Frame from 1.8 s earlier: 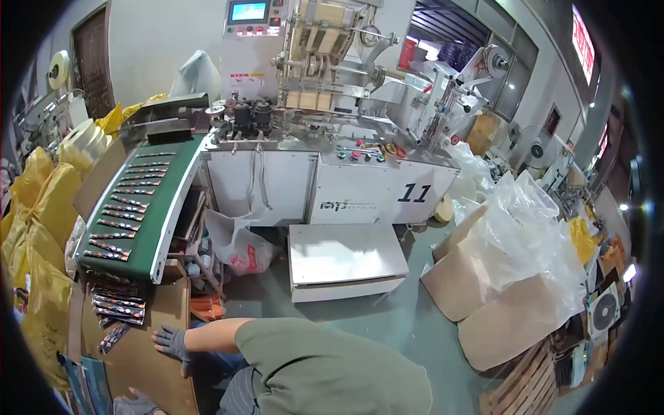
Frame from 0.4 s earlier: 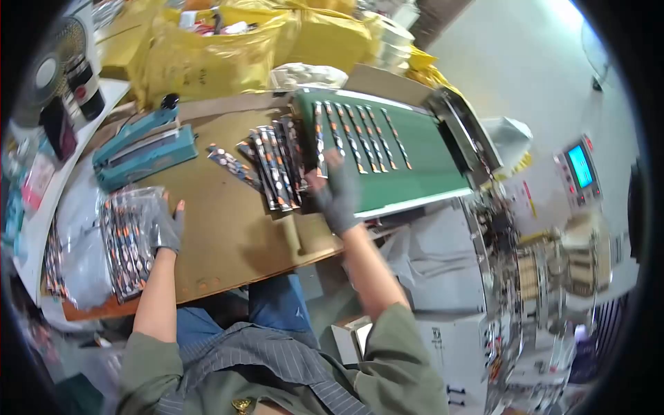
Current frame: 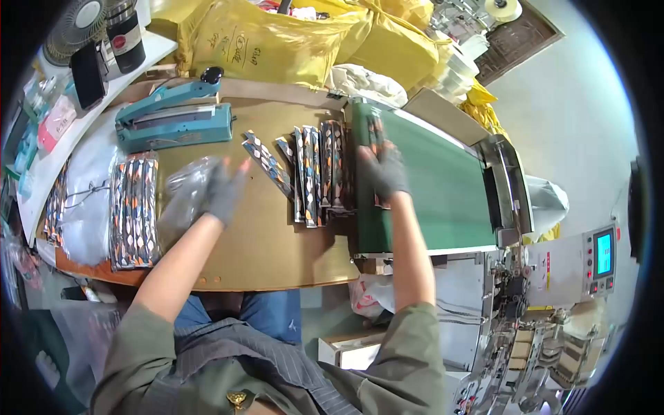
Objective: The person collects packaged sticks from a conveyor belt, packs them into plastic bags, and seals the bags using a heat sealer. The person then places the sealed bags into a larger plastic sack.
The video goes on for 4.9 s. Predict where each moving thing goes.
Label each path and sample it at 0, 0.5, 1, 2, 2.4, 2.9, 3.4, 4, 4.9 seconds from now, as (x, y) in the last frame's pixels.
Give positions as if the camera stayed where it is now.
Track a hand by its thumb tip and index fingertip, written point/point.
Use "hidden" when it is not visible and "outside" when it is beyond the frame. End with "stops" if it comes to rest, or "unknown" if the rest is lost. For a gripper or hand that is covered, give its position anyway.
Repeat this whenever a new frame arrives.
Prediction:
bundle of patterned wrapped sticks: (316, 171) (268, 180) (205, 205) (226, 316) (199, 218) hidden hidden hidden hidden
clear plastic bag for wrapped sticks: (187, 192) (205, 186) (128, 202) (201, 323) (161, 299) (174, 262) (101, 280) (158, 167) (166, 189)
teal heat sealer: (173, 119) (173, 119) (173, 119) (173, 119) (173, 119) (173, 119) (167, 117) (159, 115) (174, 115)
left hand: (246, 164)/(229, 162) (266, 148)/(268, 162) (198, 244)/(185, 181) (209, 389)/(186, 378) (140, 217)/(138, 209) (142, 191)/(152, 176) (108, 231)/(104, 141) (164, 138)/(163, 141) (168, 158)/(171, 151)
right hand: (361, 152)/(382, 140) (262, 157)/(265, 166) (164, 248)/(180, 169) (213, 356)/(215, 343) (219, 258)/(223, 247) (278, 185)/(278, 176) (158, 161)/(171, 183) (183, 58)/(199, 53) (184, 183)/(203, 158)

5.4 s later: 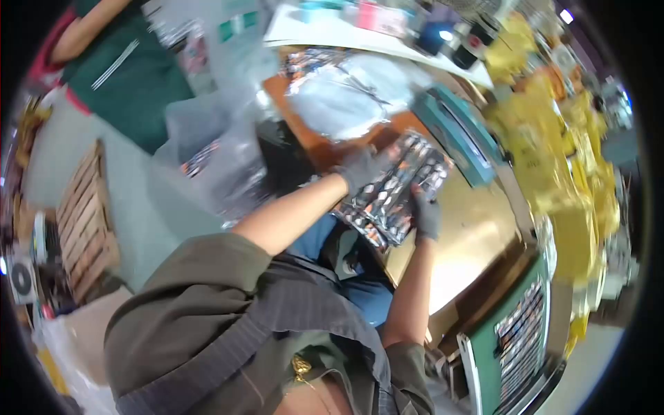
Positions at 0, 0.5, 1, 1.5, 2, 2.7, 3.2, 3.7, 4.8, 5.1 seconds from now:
clear plastic bag for wrapped sticks: (399, 187) (200, 79) (207, 167) (179, 133) hidden hidden hidden hidden hidden hidden
sealed bag of patterned sticks: (371, 213) (243, 109) (211, 175) hidden hidden hidden hidden hidden hidden hidden
clear plastic bag for wrapped sticks: hidden hidden hidden hidden (344, 112) (450, 284) (425, 136) (420, 153) (432, 162) (477, 201)
large translucent plastic sack: (213, 156) (213, 156) (215, 180) (219, 151) (210, 137) stops
left hand: (397, 157)/(386, 167) (200, 129)/(197, 108) (160, 207)/(154, 209) (167, 145)/(169, 130) (351, 98)/(342, 95) (460, 236)/(465, 252) (441, 175)/(449, 158) (427, 180)/(435, 162) (461, 200)/(452, 181) (501, 239)/(484, 217)
right hand: (414, 187)/(418, 189) (255, 96)/(269, 78) (205, 183)/(193, 161) (326, 120)/(345, 103) (395, 239)/(413, 232) (433, 303)/(429, 302) (373, 271)/(418, 279) (367, 273)/(418, 281) (526, 292)/(536, 295) (511, 252)/(503, 272)

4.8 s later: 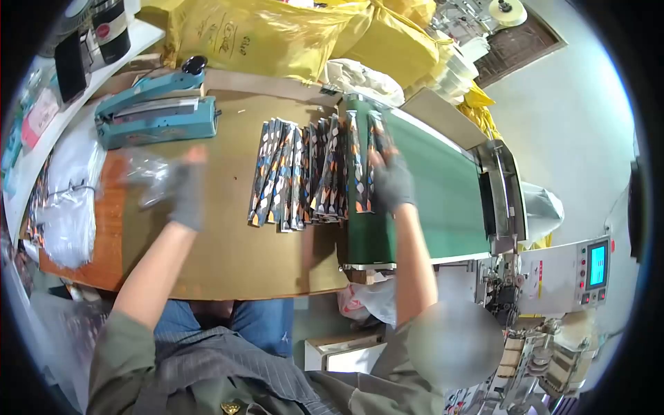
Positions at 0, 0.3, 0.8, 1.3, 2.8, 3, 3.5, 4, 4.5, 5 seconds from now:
bundle of patterned wrapped sticks: (301, 171) (291, 176) (208, 181) (175, 344) (204, 369) (201, 356) (185, 255) hidden hidden hidden
clear plastic bag for wrapped sticks: (148, 174) (219, 147) (164, 139) (211, 234) (166, 271) (193, 311) (182, 267) (177, 271) (107, 261) (143, 170)
teal heat sealer: (156, 112) (156, 112) (156, 112) (156, 112) (156, 112) (156, 112) (156, 112) (156, 112) (156, 112) (133, 107)
left hand: (205, 165)/(188, 157) (277, 147)/(248, 145) (207, 176)/(207, 145) (158, 301)/(169, 260) (164, 336)/(168, 337) (170, 368)/(165, 365) (117, 223)/(112, 200) (123, 212)/(137, 195) (108, 273)/(110, 216) (140, 132)/(147, 128)
right hand: (370, 155)/(389, 142) (313, 138)/(332, 157) (210, 166)/(218, 154) (138, 342)/(169, 281) (204, 326)/(178, 298) (209, 369)/(196, 347) (236, 259)/(243, 242) (266, 236)/(262, 227) (108, 170)/(131, 181) (136, 33)/(161, 24)

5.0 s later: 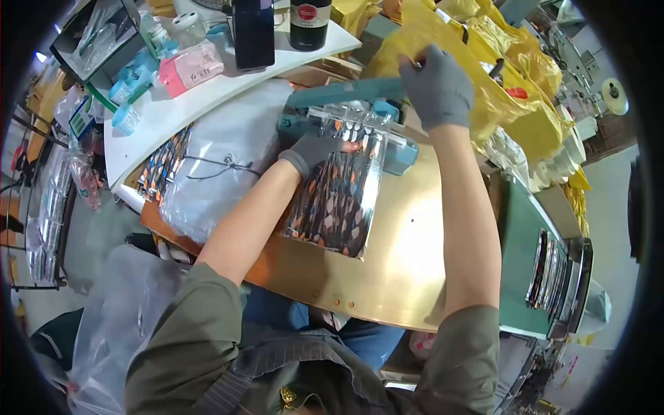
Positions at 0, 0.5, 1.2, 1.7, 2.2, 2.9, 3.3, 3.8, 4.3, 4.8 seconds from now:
clear plastic bag for wrapped sticks: (337, 185) (333, 188) (292, 207) stops
bundle of patterned wrapped sticks: hidden hidden hidden (460, 265) (460, 265) (460, 265) (460, 265) (460, 265) (460, 265) (461, 238)
clear plastic bag for wrapped sticks: hidden hidden (217, 210) (229, 272) (324, 336) (367, 352) (361, 360) (368, 348) (364, 339) (344, 261)
left hand: (353, 150)/(349, 144) (334, 181)/(333, 174) (216, 196)/(207, 192) (269, 289)/(264, 291) (319, 328)/(317, 329) (364, 347)/(360, 340) (373, 351)/(376, 348) (364, 357)/(370, 332) (340, 344)/(361, 348) (386, 289)/(379, 268)
right hand: (402, 58)/(423, 62) (410, 117)/(414, 124) (363, 306)/(388, 286) (367, 301)/(378, 286) (366, 334)/(370, 336) (387, 354)/(378, 353) (396, 351)/(380, 351) (389, 344)/(380, 343) (395, 328)/(404, 327) (464, 228)/(498, 219)

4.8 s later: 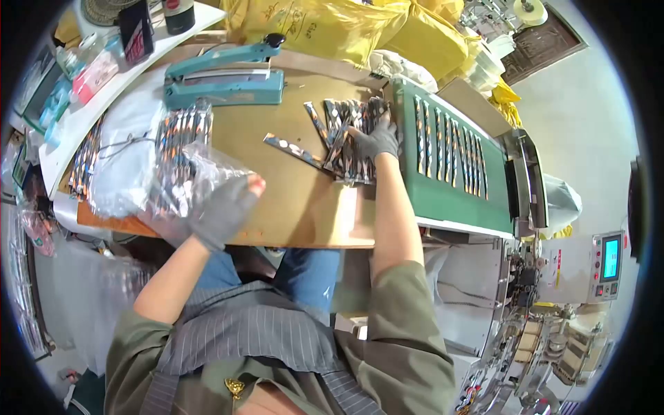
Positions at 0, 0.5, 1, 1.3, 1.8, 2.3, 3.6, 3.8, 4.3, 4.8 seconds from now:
bundle of patterned wrapped sticks: (351, 140) (312, 138) (329, 140) (306, 142) (295, 153) (279, 164) (293, 301) (284, 254) hidden hidden
clear plastic bag for wrapped sticks: (213, 171) (251, 120) (253, 132) (252, 134) (241, 139) (218, 130) (304, 305) (301, 280) (292, 187) (179, 208)
left hand: (258, 187)/(254, 174) (301, 143)/(281, 122) (310, 129)/(285, 121) (302, 116)/(298, 129) (297, 125)/(295, 132) (278, 190)/(280, 136) (282, 307)/(264, 304) (273, 165)/(275, 158) (266, 108)/(273, 104) (217, 107)/(228, 53)
right hand: (349, 129)/(389, 115) (456, 126)/(471, 133) (359, 115)/(383, 122) (301, 120)/(322, 127) (294, 128)/(295, 136) (270, 183)/(300, 113) (297, 283)/(309, 276) (321, 240)/(342, 234) (384, 143)/(380, 135) (287, 120)/(301, 126)

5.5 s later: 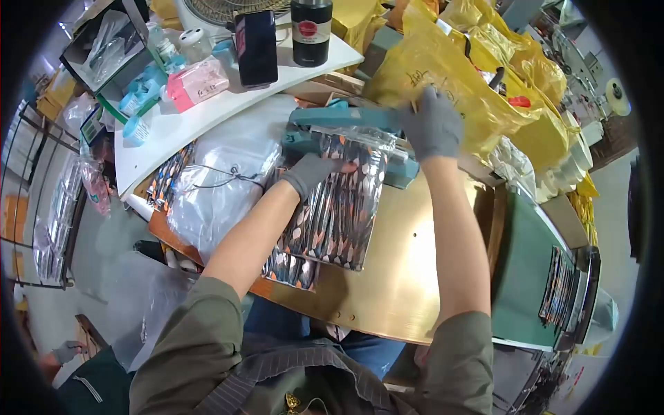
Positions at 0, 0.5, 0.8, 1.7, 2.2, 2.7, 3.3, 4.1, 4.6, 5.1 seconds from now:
clear plastic bag for wrapped sticks: (290, 259) (290, 259) (290, 259) (211, 315) (172, 314) hidden hidden hidden hidden hidden
clear plastic bag for wrapped sticks: (340, 199) (348, 204) (327, 228) (147, 369) (145, 329) (121, 344) hidden hidden hidden hidden
large translucent plastic sack: (150, 306) (150, 306) (150, 306) (150, 306) (163, 325) (151, 329) (151, 329) (151, 329) (151, 329) hidden
empty clear plastic bag: hidden hidden hidden hidden hidden (196, 312) (313, 351) (214, 211) (183, 206) (255, 254)
left hand: (350, 169)/(345, 164) (349, 172)/(347, 172) (338, 186)/(335, 178) (125, 348)/(133, 330) (161, 375)/(160, 376) (178, 338)/(176, 331) (328, 331)/(330, 329) (202, 199)/(203, 189) (202, 238)/(197, 224) (290, 272)/(295, 251)
right hand: (407, 97)/(422, 99) (411, 129)/(414, 131) (411, 165)/(408, 162) (211, 348)/(198, 302) (162, 341)/(147, 333) (200, 334)/(199, 314) (343, 348)/(347, 345) (221, 177)/(221, 170) (224, 168)/(226, 158) (466, 230)/(495, 230)

